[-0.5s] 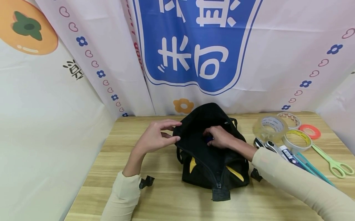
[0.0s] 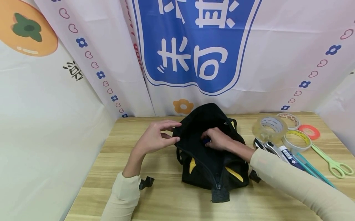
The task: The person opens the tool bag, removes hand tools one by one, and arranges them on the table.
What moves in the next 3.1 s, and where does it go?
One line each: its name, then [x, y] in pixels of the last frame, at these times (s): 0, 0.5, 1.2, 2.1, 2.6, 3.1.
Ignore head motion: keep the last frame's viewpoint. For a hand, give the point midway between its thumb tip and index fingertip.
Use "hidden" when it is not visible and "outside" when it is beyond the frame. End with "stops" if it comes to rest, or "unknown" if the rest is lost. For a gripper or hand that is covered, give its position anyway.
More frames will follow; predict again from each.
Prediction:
small dark blue hand tool: [207, 141] [204, 140] [208, 132] [248, 129] [290, 132] [313, 149]
right hand: [198, 142] [196, 140] [198, 132] [236, 126] [276, 127] [298, 143]

